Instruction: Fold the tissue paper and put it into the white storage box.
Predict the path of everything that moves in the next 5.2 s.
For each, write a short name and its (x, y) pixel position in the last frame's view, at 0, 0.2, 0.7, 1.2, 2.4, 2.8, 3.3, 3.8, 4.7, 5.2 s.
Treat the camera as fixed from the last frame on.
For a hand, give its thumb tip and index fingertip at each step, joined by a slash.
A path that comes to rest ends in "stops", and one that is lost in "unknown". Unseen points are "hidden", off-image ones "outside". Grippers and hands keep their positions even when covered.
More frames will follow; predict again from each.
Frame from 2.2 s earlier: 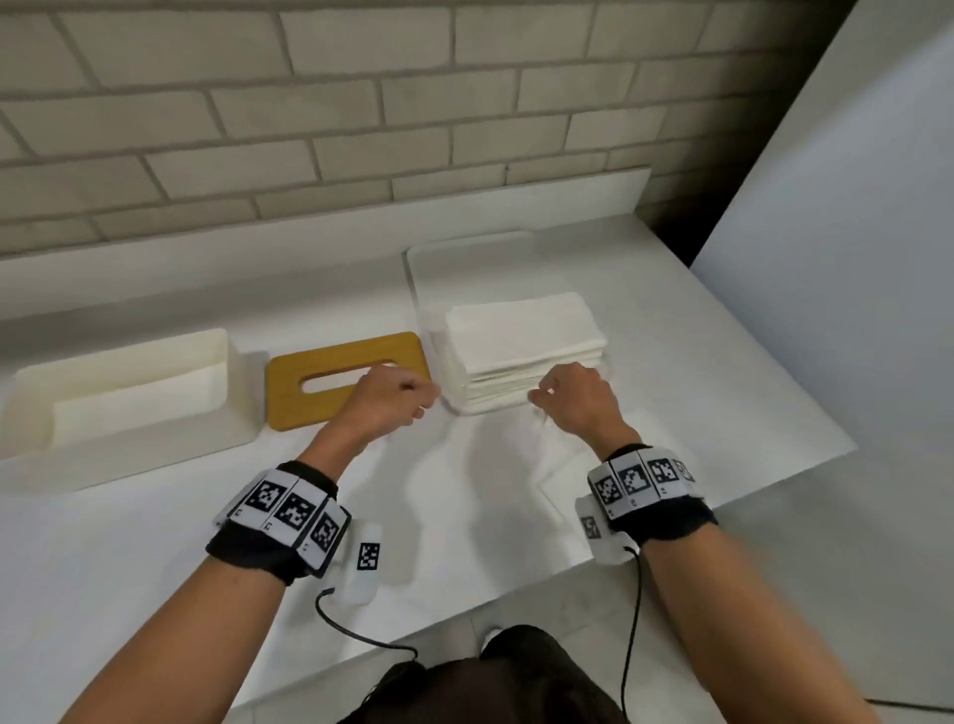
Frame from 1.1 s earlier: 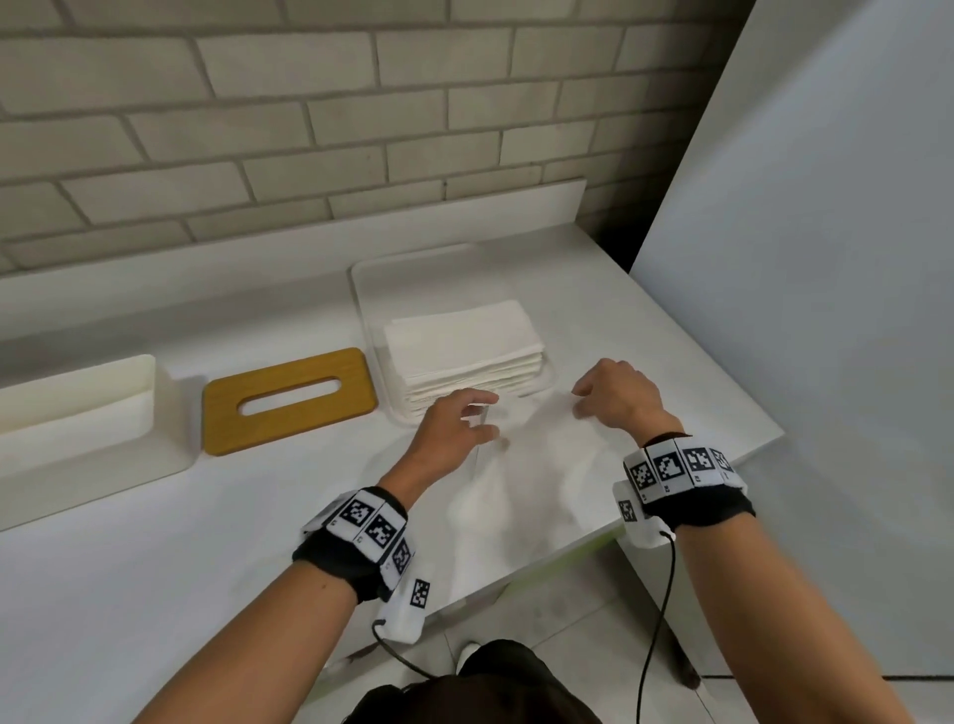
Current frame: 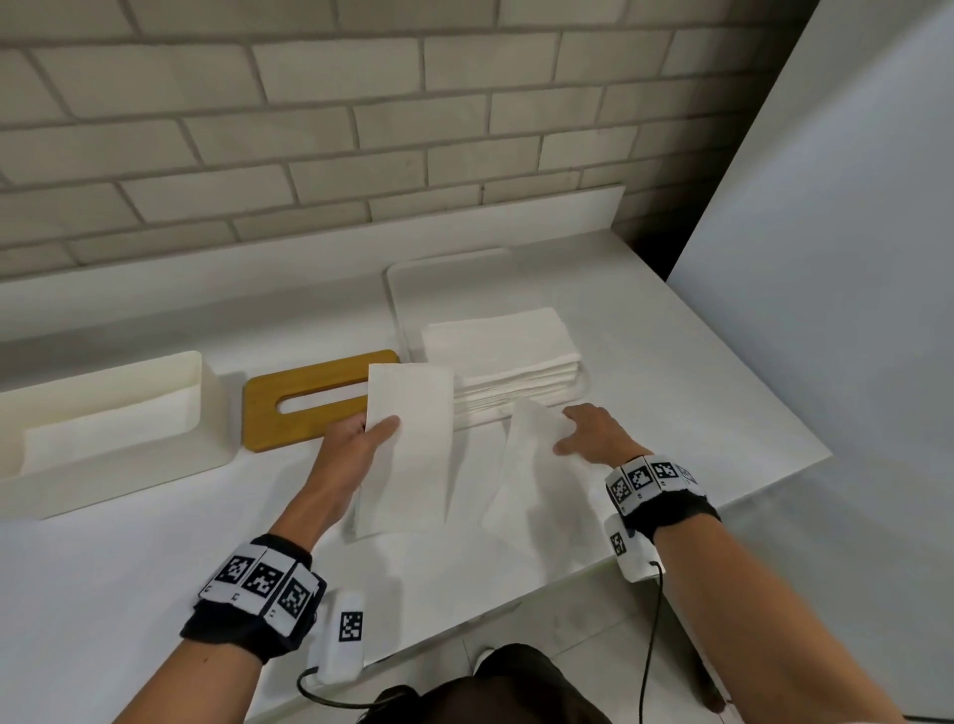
folded white tissue sheets: (407, 448) (400, 437) (437, 441) (368, 444) (338, 449) (333, 458) (330, 449) (366, 561) (375, 562) (337, 444)
left hand: (396, 416)/(403, 408) (387, 401)/(401, 396) (396, 384)/(436, 386) (356, 409)/(369, 394) (341, 462)/(320, 423) (331, 480)/(307, 419) (324, 462)/(311, 423) (334, 492)/(306, 476) (351, 534)/(314, 472) (307, 457)/(306, 440)
right hand: (553, 452)/(556, 432) (544, 434)/(548, 421) (439, 391)/(462, 384) (409, 354)/(395, 398) (330, 456)/(321, 440) (317, 457)/(311, 430) (315, 450)/(311, 427) (341, 477)/(339, 473) (350, 520)/(349, 494) (319, 458)/(307, 430)

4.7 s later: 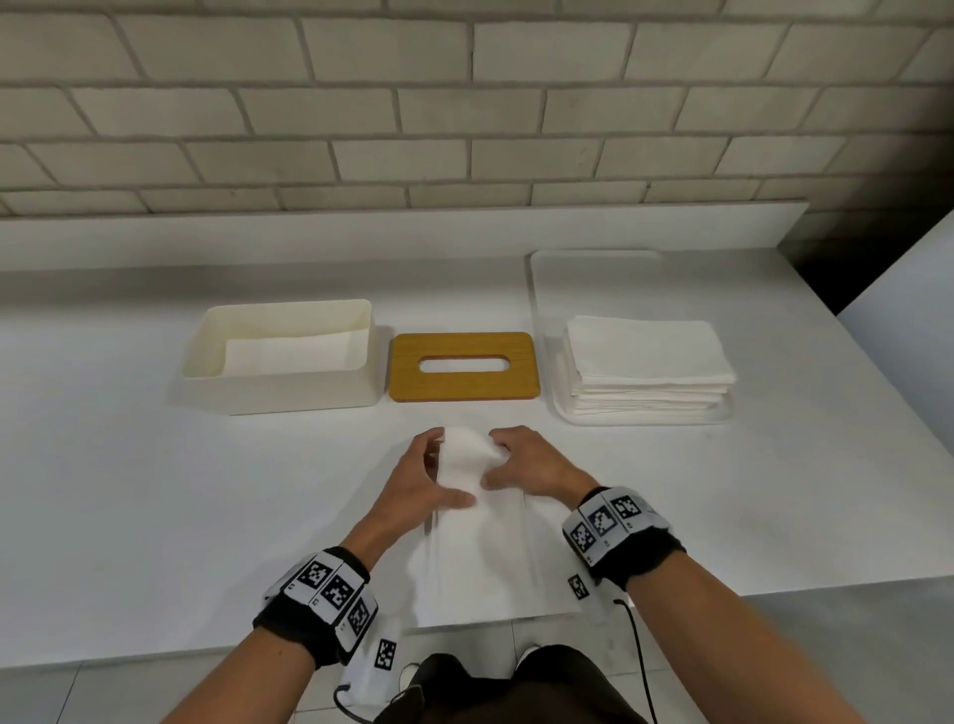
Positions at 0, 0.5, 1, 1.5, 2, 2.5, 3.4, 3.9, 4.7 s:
folded white tissue sheets: (483, 530) (477, 411) (468, 415) (469, 433) (482, 448) (463, 451) (465, 451) (464, 446) (290, 312)
left hand: (478, 498)/(449, 432) (464, 416)/(464, 401) (465, 416)/(456, 392) (459, 423)/(458, 409) (425, 453)/(427, 428) (423, 458)/(420, 441) (426, 460)/(420, 444) (425, 454)/(419, 446) (246, 315)/(240, 301)
right hand: (478, 485)/(479, 460) (477, 420)/(467, 392) (475, 415)/(467, 393) (488, 409)/(484, 389) (527, 425)/(516, 411) (506, 455)/(500, 446) (510, 456)/(500, 445) (508, 450)/(502, 448) (355, 308)/(350, 296)

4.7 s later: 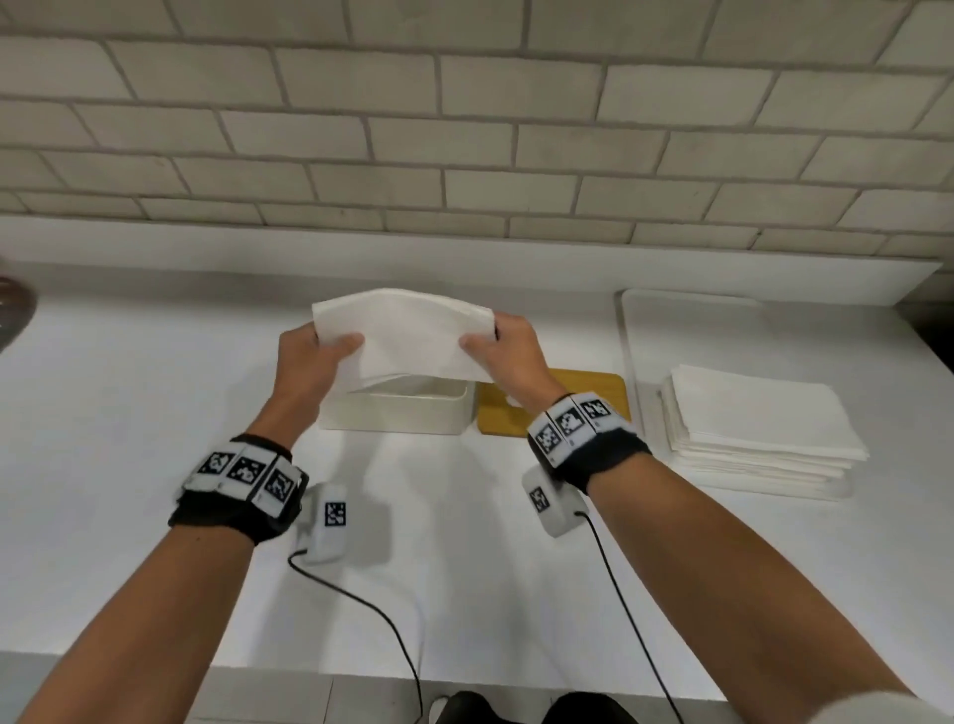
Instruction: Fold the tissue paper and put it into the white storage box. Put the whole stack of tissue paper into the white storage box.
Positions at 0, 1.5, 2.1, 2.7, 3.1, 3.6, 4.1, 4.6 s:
folded white tissue sheets: (402, 337) (388, 369) stops
thick white tissue stack: (765, 418) (765, 418) (765, 418) (754, 414) (761, 413) (804, 394) (834, 304) (562, 482)
left hand: (362, 337)/(356, 323) (368, 371)/(352, 370) (643, 367)/(642, 375) (707, 403)/(685, 408) (737, 398)/(709, 400) (769, 375)/(767, 373) (787, 275)/(781, 272) (520, 480)/(522, 469)
right hand: (466, 340)/(460, 327) (412, 363)/(422, 368) (759, 355)/(797, 395) (799, 415)/(832, 421) (796, 426)/(835, 422) (912, 381)/(875, 406) (836, 380)/(769, 385) (615, 479)/(594, 472)

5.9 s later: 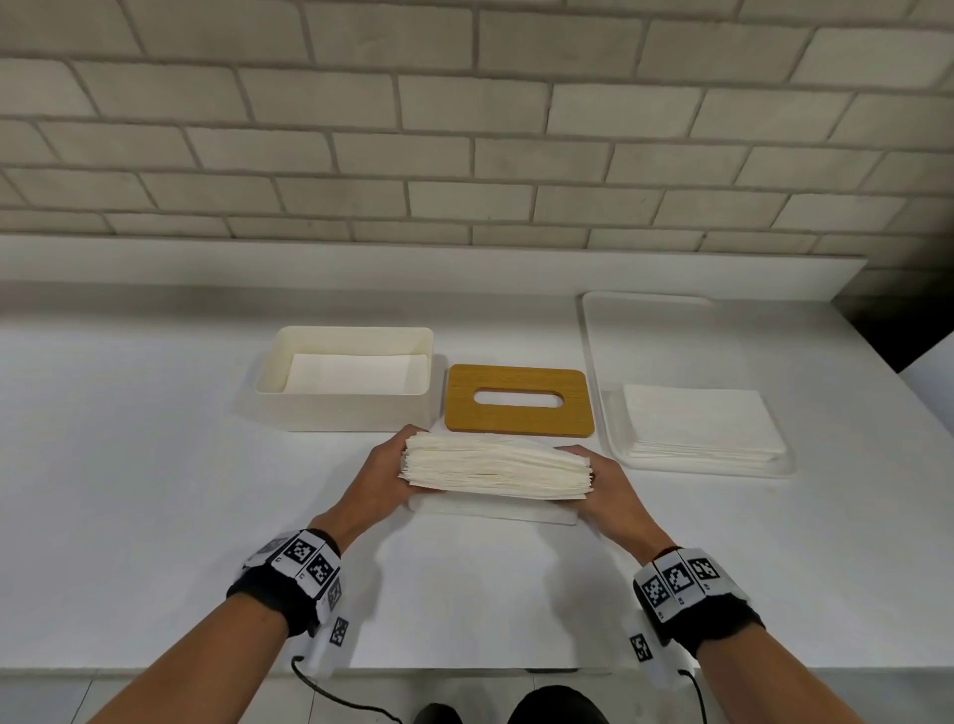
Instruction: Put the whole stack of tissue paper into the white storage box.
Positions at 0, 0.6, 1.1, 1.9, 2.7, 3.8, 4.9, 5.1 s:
thick white tissue stack: (495, 470) (417, 362) (345, 352) (355, 365) stops
thick white tissue stack: (701, 425) (701, 425) (701, 425) (701, 425) (701, 425) (702, 424) (714, 379) (705, 346)
left hand: (442, 493)/(436, 451) (358, 372)/(354, 346) (311, 357)/(286, 355) (309, 361)/(327, 337) (342, 355)/(352, 311) (653, 406)/(634, 409) (704, 357)/(677, 359) (710, 320)/(675, 307)
right hand: (543, 498)/(545, 460) (475, 367)/(482, 353) (401, 352)/(424, 345) (395, 367)/(393, 356) (423, 351)/(420, 325) (761, 427)/(763, 425) (792, 388)/(754, 415) (768, 386)/(711, 410)

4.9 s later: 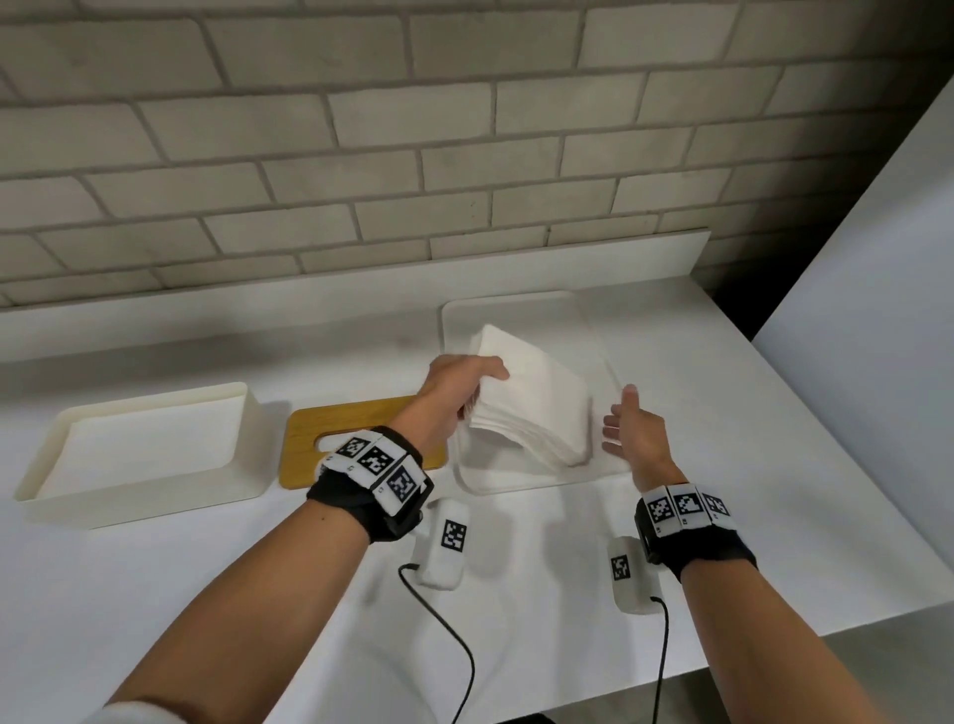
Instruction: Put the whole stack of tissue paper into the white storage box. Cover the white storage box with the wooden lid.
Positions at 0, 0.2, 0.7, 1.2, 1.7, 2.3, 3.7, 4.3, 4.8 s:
thick white tissue stack: (528, 397) (484, 376) (358, 485) (302, 534) (307, 539) (222, 500) (92, 450) (80, 442) (80, 442)
left hand: (513, 376)/(501, 377) (483, 347)/(470, 329) (312, 460)/(316, 452) (271, 551)/(269, 500) (279, 558)/(273, 509) (197, 502)/(193, 468) (73, 470)/(134, 423) (134, 403)/(150, 347) (312, 451)/(308, 451)
right hand: (625, 385)/(603, 413) (598, 388)/(558, 418) (450, 428)/(417, 457) (376, 534)/(380, 489) (377, 552)/(381, 506) (319, 491)/(327, 453) (207, 435)/(208, 433) (304, 382)/(297, 365) (449, 425)/(443, 439)

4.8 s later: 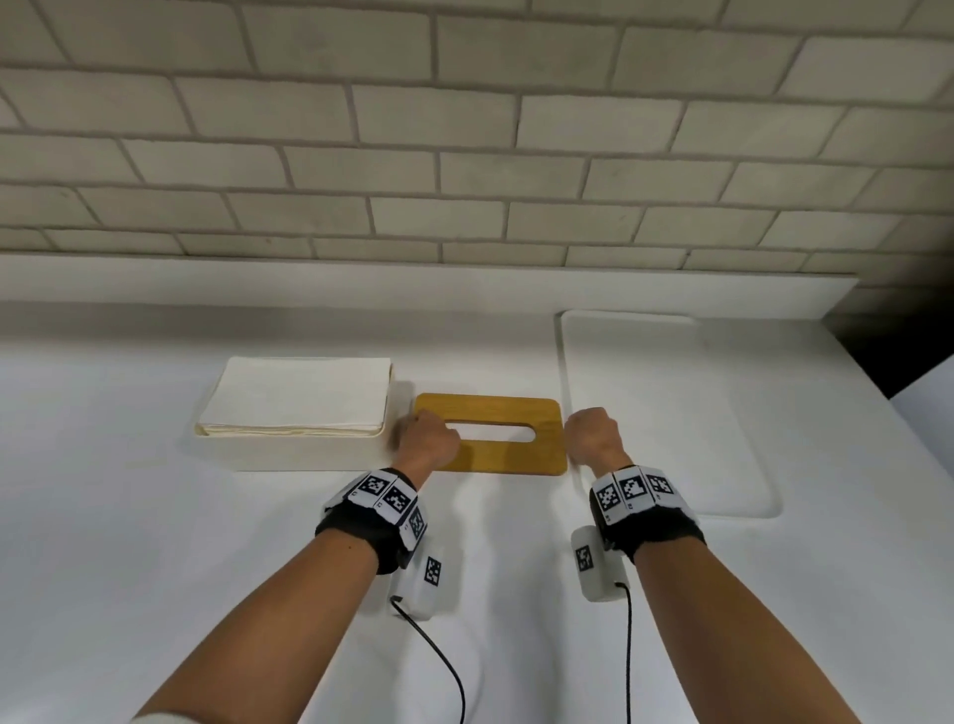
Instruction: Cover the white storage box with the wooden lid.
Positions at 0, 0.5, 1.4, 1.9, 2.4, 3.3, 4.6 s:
slotted wooden lid: (490, 433) (504, 423) (296, 391) (343, 400) (462, 418) (460, 422) (458, 426)
white storage box: (298, 418) (298, 418) (298, 441) (343, 450) (457, 470) stops
left hand: (445, 436)/(435, 435) (446, 420)/(433, 411) (240, 397)/(227, 395) (294, 404)/(275, 405) (406, 413)/(388, 419) (405, 418)/(389, 383) (447, 418)/(449, 427)
right hand: (581, 435)/(572, 449) (586, 425)/(583, 433) (385, 384)/(400, 378) (434, 392)/(440, 385) (545, 418)/(550, 417) (515, 451)/(525, 383) (462, 416)/(451, 418)

